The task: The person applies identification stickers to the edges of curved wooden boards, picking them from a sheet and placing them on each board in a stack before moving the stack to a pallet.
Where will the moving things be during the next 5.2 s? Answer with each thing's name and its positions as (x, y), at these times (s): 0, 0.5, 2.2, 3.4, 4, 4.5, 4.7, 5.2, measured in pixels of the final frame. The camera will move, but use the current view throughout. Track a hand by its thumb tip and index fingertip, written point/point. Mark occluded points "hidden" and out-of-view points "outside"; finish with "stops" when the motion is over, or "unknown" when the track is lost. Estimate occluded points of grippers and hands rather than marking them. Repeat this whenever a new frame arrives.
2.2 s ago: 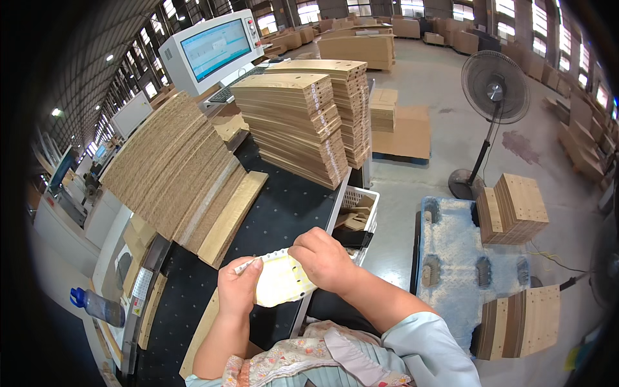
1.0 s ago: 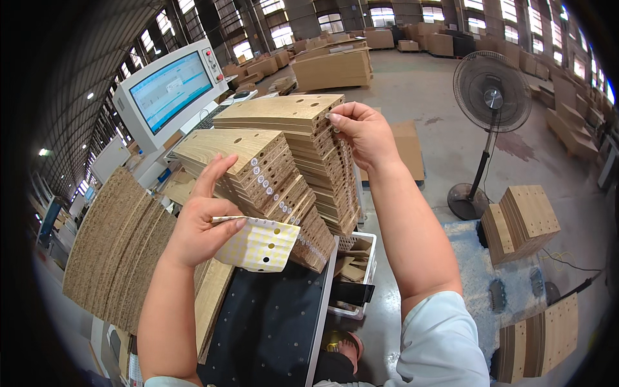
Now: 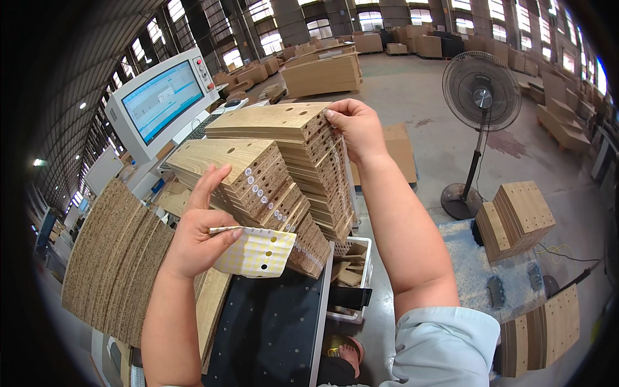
white and yellow sticker sheet: (257, 252) (259, 253) hidden (263, 253) (263, 253) (263, 252) (256, 265) (268, 338)
right hand: (326, 110)/(328, 108) (336, 109)/(342, 102) (328, 124)/(335, 117) (331, 125)/(332, 119) (331, 115)/(328, 115) (361, 123)/(353, 123) (349, 223)/(347, 222) (277, 313)/(268, 306)

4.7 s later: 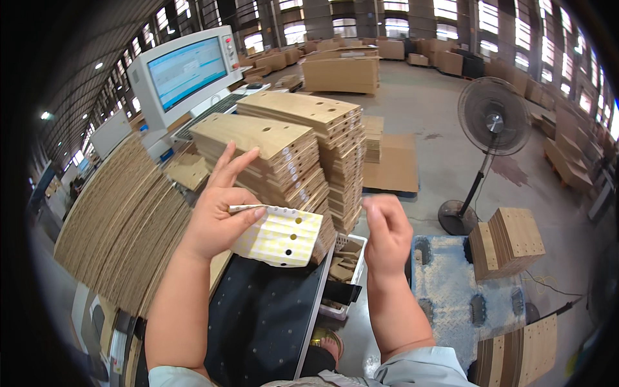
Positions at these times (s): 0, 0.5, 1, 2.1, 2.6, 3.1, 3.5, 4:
white and yellow sticker sheet: (280, 236) (283, 305) (291, 293) (281, 217) stops
left hand: (261, 215)/(258, 211) (264, 289)/(263, 287) (274, 270)/(271, 268) (268, 202)/(259, 203) (270, 203)/(260, 203) (269, 204)/(258, 206) (269, 205)/(259, 205) (268, 205)/(263, 204)
right hand: (369, 210)/(367, 209) (295, 282)/(290, 273) (312, 268)/(305, 263) (351, 133)/(353, 132) (352, 134)/(354, 133) (361, 134)/(367, 127) (357, 134)/(364, 131) (362, 135)/(370, 125)

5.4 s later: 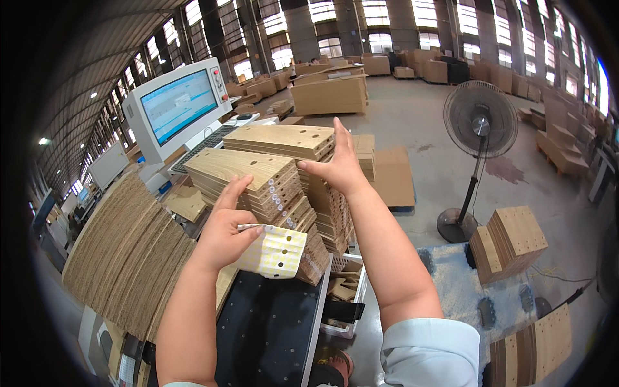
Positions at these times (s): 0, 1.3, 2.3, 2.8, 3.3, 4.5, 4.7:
white and yellow sticker sheet: (275, 252) outside outside outside outside (157, 357) (155, 352)
left hand: (259, 233)/(254, 233) outside outside outside outside (127, 348)/(126, 343) (125, 349)/(124, 344)
right hand: (304, 166)/(339, 120) (310, 213)/(323, 190) outside outside outside (160, 350)/(154, 338) (158, 345)/(155, 334)

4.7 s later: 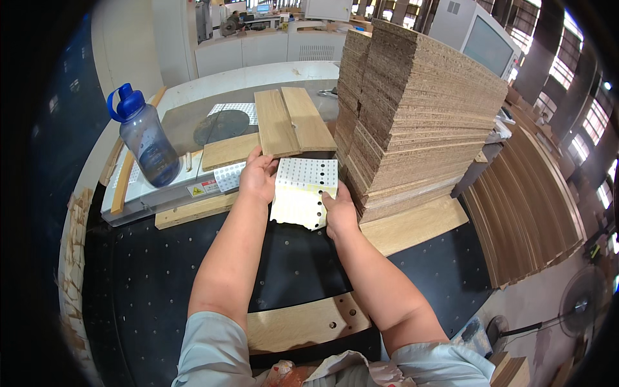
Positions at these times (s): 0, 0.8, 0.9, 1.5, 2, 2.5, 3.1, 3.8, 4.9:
white and yellow sticker sheet: (304, 193) (304, 189) (304, 188) (284, 189) (286, 189) (286, 188) (289, 184) (290, 186) (300, 169)
left hand: (269, 156)/(261, 147) (204, 159)/(200, 152) (207, 157)/(207, 152) (203, 157)/(204, 150) (202, 154)/(202, 148) (199, 149)/(203, 146) (228, 165)/(215, 140) (227, 159)/(215, 144) (228, 161)/(218, 145)
right hand: (323, 193)/(327, 179) (323, 185)/(327, 170) (324, 185)/(327, 169) (302, 184)/(304, 167) (306, 179)/(307, 162) (305, 175)/(305, 158) (310, 174)/(312, 157) (310, 177)/(312, 160) (315, 168)/(331, 155)

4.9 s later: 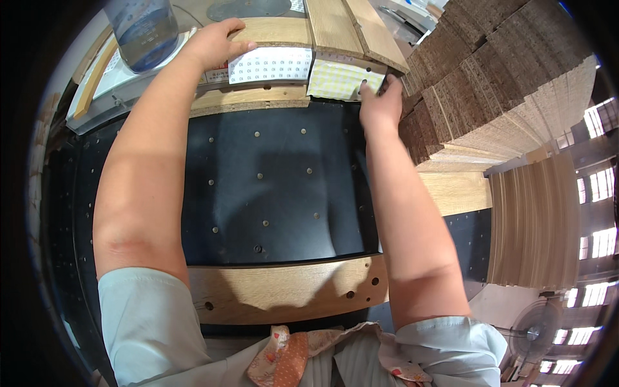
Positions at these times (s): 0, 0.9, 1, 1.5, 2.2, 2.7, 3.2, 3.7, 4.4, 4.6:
wooden board with drilled holes: (242, 99) (220, 110) (228, 112) (238, 121) (241, 222) (240, 256) stops
plain light wooden board: (450, 193) (450, 193) (450, 193) (450, 193) (450, 193) (455, 191) (446, 203) (443, 233) (451, 280) (452, 286)
left hand: (248, 46)/(237, 27) (142, 138)/(136, 134) (154, 136)/(143, 124) (203, 131)/(188, 112) (188, 236)/(173, 199) (252, 353)/(254, 332) (259, 356)/(267, 339) (266, 353)/(276, 339) (390, 240)/(393, 191) (395, 207)/(388, 160)
right hand: (362, 85)/(385, 76) (368, 229)/(374, 196) (371, 232)/(376, 202) (430, 294)/(437, 275) (409, 296)/(419, 285) (408, 224)/(435, 199) (410, 242)/(419, 220) (388, 231)/(407, 209) (396, 319)/(408, 301) (413, 323)/(428, 308)

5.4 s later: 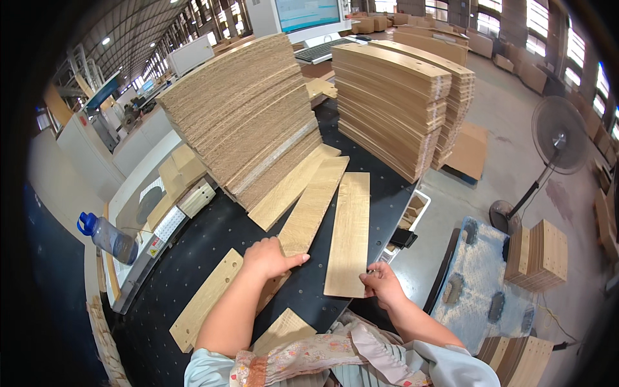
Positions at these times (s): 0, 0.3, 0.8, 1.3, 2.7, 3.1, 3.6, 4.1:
plain light wooden board: (349, 233) (350, 234) (344, 247) (317, 246) (273, 227) (293, 222) (414, 216) (409, 222)
plain light wooden board: (309, 211) (339, 229) (332, 249) (310, 247) (208, 262) (230, 260) (324, 253) (340, 231)
left hand: (307, 260)/(273, 249) (338, 292)/(305, 280) (340, 262)/(327, 251) (323, 291)/(316, 257) (211, 316)/(246, 249) (242, 308)/(259, 256) (315, 261)/(335, 242) (276, 224)/(256, 212)
right hand: (362, 275)/(368, 269) (344, 276)/(339, 270) (340, 298)/(348, 286) (319, 266)/(330, 239) (294, 257)/(251, 234) (313, 268)/(286, 224) (426, 273)/(400, 221) (420, 283)/(397, 235)

